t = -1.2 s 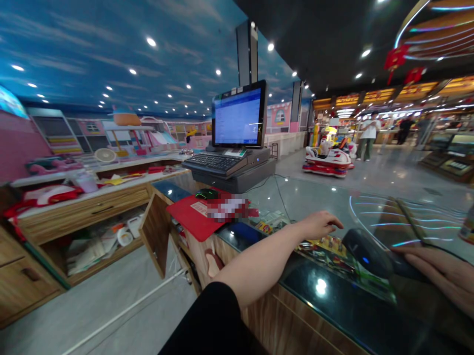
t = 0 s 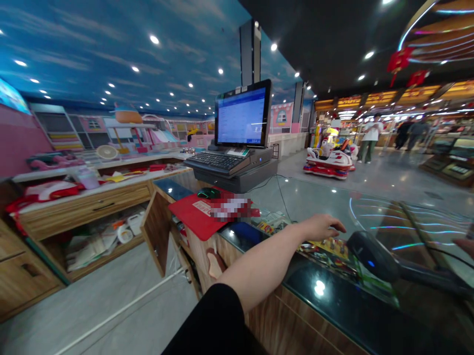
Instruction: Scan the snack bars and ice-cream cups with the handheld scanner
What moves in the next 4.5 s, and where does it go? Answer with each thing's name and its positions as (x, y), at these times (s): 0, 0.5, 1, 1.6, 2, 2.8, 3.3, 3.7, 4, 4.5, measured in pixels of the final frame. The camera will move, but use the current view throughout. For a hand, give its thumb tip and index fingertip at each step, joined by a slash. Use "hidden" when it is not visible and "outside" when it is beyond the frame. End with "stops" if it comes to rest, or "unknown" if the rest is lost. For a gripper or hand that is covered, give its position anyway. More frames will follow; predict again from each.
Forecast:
black handheld barcode scanner: (389, 264) (389, 264) (389, 264) (377, 248) (386, 268) (420, 281) stops
left hand: (337, 235)/(346, 234) (340, 237)/(346, 236) (339, 235)/(345, 234) (337, 223)/(341, 223) (338, 221)/(339, 220) (335, 220)/(337, 219) (334, 220)/(338, 219) (336, 218)/(339, 218) (348, 215)/(350, 215) (424, 208)/(442, 209)

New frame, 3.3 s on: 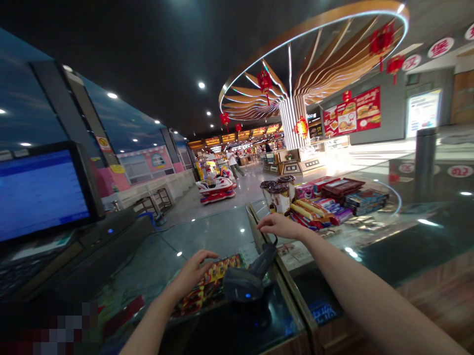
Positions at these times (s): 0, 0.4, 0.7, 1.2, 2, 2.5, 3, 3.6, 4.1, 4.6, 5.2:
white and yellow ice-cream cup with brown lid: (282, 201) (282, 201) (282, 201) (282, 201) (283, 206) (277, 208) (262, 210) (260, 220) (258, 218) (236, 231) (231, 240)
left hand: (212, 263)/(218, 258) (213, 260)/(218, 256) (218, 252)/(222, 248) (248, 218)/(255, 214) (272, 199)/(283, 190) (263, 208)/(271, 194) (263, 218)/(252, 197) (257, 233)/(246, 211) (249, 224)/(243, 216) (223, 230)/(223, 228) (216, 243)/(213, 240)
right hand: (261, 231)/(257, 231) (272, 222)/(269, 223) (276, 210)/(273, 213) (296, 198)/(295, 201) (294, 202)/(291, 193) (288, 207)/(283, 196) (278, 216)/(270, 204) (281, 216)/(273, 208) (277, 219)/(272, 209) (260, 227)/(252, 213) (255, 222)/(249, 219)

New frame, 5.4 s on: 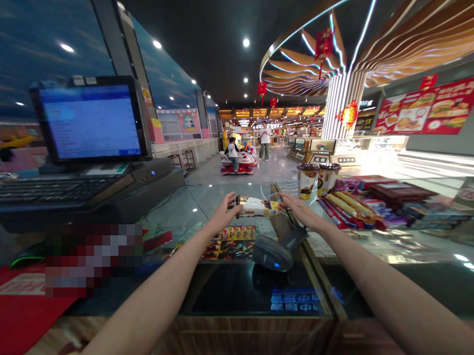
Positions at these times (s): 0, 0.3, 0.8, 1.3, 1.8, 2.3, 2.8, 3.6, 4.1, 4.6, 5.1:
black handheld barcode scanner: (279, 251) (279, 251) (279, 251) (279, 251) (279, 251) (279, 251) (277, 251) (277, 217) (275, 220) (276, 228) (279, 241)
white and yellow ice-cream cup with brown lid: (257, 206) (256, 206) (256, 208) (252, 207) (247, 206) (241, 207) (237, 205) stops
left hand: (243, 206)/(237, 194) (245, 214)/(240, 194) (243, 209)/(239, 193) (244, 216)/(249, 196) (236, 216)/(245, 199) (228, 215)/(238, 199) (227, 215)/(234, 198) stops
right hand: (284, 199)/(277, 194) (283, 200)/(278, 194) (280, 207)/(274, 197) (274, 209)/(267, 201) (279, 208)/(272, 200) (291, 241)/(276, 221) (297, 262)/(276, 242) (286, 229)/(278, 215) (286, 232)/(277, 218) (287, 240)/(276, 224) (290, 249)/(277, 233)

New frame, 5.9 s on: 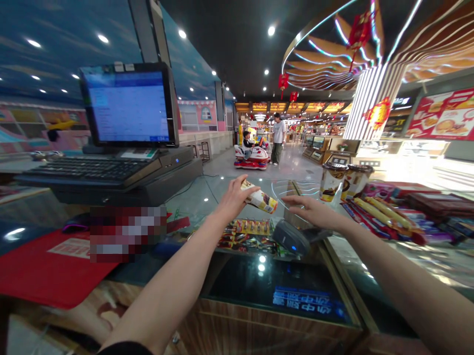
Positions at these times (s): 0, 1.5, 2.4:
white and yellow ice-cream cup with brown lid: (259, 198) (262, 191) (269, 191)
left hand: (244, 199)/(259, 188) (249, 190)/(257, 174) (259, 196)/(261, 172)
right hand: (289, 209)/(278, 200) (275, 204)/(267, 197) (282, 200)/(275, 188)

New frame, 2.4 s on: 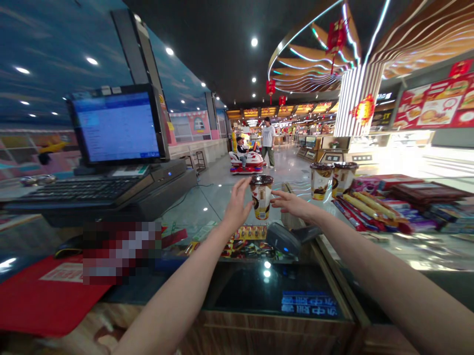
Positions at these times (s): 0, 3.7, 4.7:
white and yellow ice-cream cup with brown lid: (261, 196) hidden (189, 184)

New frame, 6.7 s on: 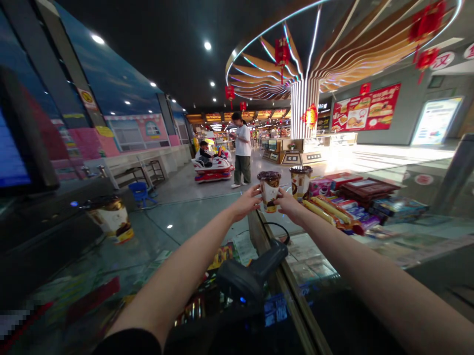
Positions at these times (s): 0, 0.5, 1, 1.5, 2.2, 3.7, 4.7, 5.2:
black handheld barcode scanner: (252, 275) (252, 275) (252, 275) (252, 275) (252, 275) (256, 275) (257, 251) (256, 246)
white and yellow ice-cream cup with brown lid: (270, 191) (241, 203) (228, 216) (215, 219) (213, 229) (209, 237) (203, 235) (197, 230)
left hand: (264, 203)/(266, 184) (234, 215)/(227, 190) (212, 214)/(217, 195) (199, 221)/(201, 214) (197, 239)/(195, 224) (194, 255)/(190, 225) (192, 253)/(184, 226) (187, 247)/(176, 221)
right hand: (270, 203)/(268, 189) (247, 215)/(243, 205) (239, 227)/(231, 213) (233, 232)/(220, 213) (242, 231)/(229, 223) (272, 281)/(252, 255) (271, 269)/(255, 248) (269, 263)/(255, 242)

